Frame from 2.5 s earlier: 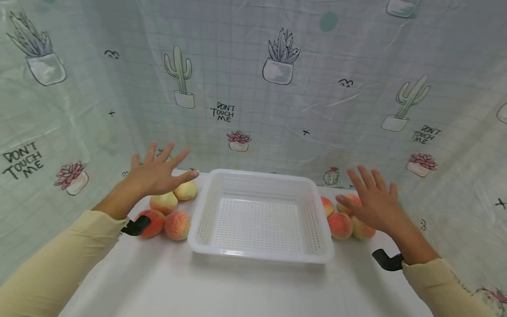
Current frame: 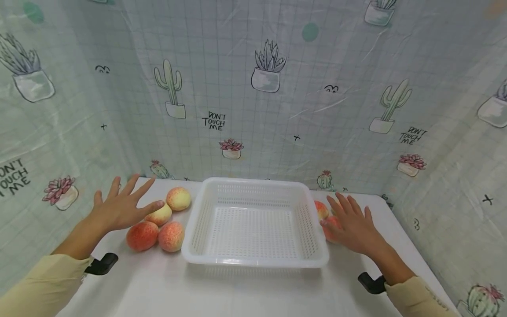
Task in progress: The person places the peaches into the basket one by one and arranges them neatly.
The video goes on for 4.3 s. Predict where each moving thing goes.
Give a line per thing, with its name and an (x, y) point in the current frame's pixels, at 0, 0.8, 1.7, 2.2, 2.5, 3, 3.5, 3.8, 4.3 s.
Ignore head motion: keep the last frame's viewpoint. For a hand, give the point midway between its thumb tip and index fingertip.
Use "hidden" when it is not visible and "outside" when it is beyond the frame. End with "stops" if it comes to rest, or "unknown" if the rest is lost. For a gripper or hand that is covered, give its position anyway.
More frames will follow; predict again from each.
red peach: (143, 236) (143, 236) (143, 236) (146, 234) (145, 236) (143, 235) (143, 227) (144, 222) (153, 212)
left hand: (155, 192) (150, 211) (147, 226) (146, 231) (145, 233) (143, 233) (143, 226) (146, 221) (155, 212)
right hand: (324, 212) (318, 212) (313, 210) stops

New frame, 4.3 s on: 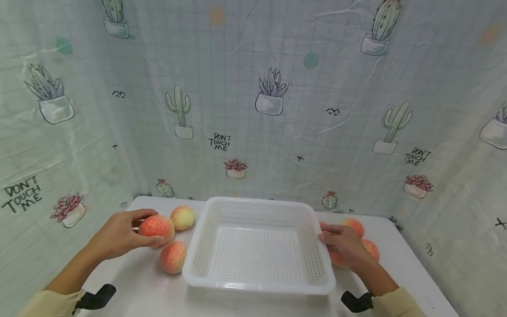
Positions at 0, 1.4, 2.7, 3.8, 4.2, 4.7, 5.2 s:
red peach: (156, 230) (180, 223) (205, 222) (228, 205) (235, 202) (244, 202) (256, 203)
left hand: (158, 230) (182, 223) (207, 221) (230, 205) (237, 201) (247, 203) (258, 203)

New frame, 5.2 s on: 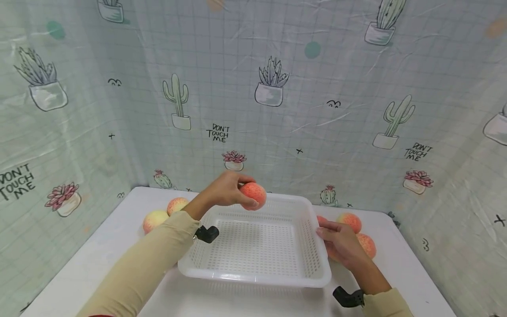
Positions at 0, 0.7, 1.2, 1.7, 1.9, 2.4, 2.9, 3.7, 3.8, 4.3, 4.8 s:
red peach: (253, 196) (269, 199) (276, 202) (280, 207) (281, 210) (283, 215) (282, 221) (282, 228) stops
left hand: (254, 196) (271, 201) (278, 204) (282, 209) (284, 211) (286, 216) (285, 221) (285, 224) (285, 221) (261, 192) (196, 189)

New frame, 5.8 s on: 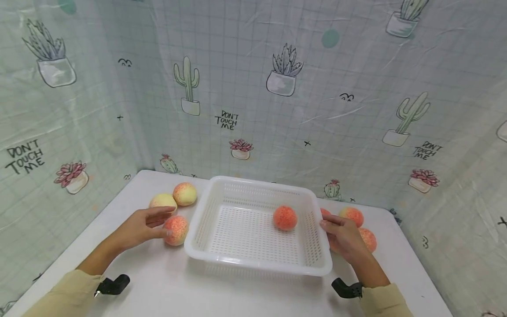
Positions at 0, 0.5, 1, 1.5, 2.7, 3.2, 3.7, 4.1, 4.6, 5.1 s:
pink-orange speckled peach: (176, 230) (175, 230) (173, 226) (169, 212) (212, 197) (232, 197) (249, 198) (255, 199) (260, 200) (263, 201)
left hand: (171, 221) (175, 228) (172, 224) (168, 209) (212, 195) (232, 196) (250, 197) (256, 198) (262, 200) (265, 201)

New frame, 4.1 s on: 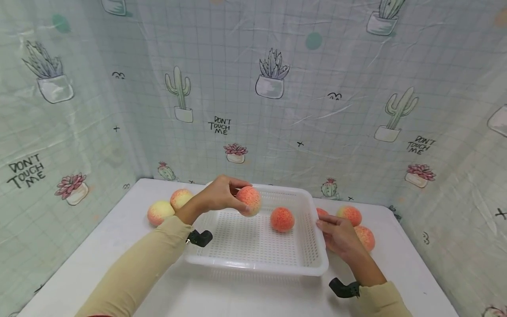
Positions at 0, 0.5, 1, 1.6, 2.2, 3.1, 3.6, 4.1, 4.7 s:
pink-orange speckled peach: (248, 201) (254, 202) (257, 203) (257, 205) (258, 209) (260, 212) stops
left hand: (250, 200) (256, 202) (259, 203) (259, 205) (260, 210) (261, 213) (261, 213) (260, 213) (227, 189)

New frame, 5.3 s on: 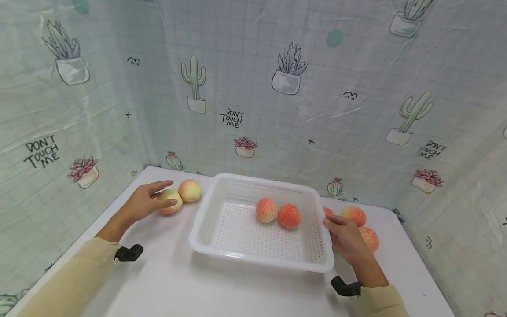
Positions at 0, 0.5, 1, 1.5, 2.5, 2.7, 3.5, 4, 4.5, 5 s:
yellow peach with pink blush: (169, 202) (168, 201) (169, 201) (169, 202) (159, 203) (158, 202) (166, 196) (177, 193) (185, 191) (195, 189)
left hand: (172, 192) (164, 201) (165, 201) (166, 202) (157, 203) (156, 203) (164, 196) (176, 194) (184, 191) (195, 191)

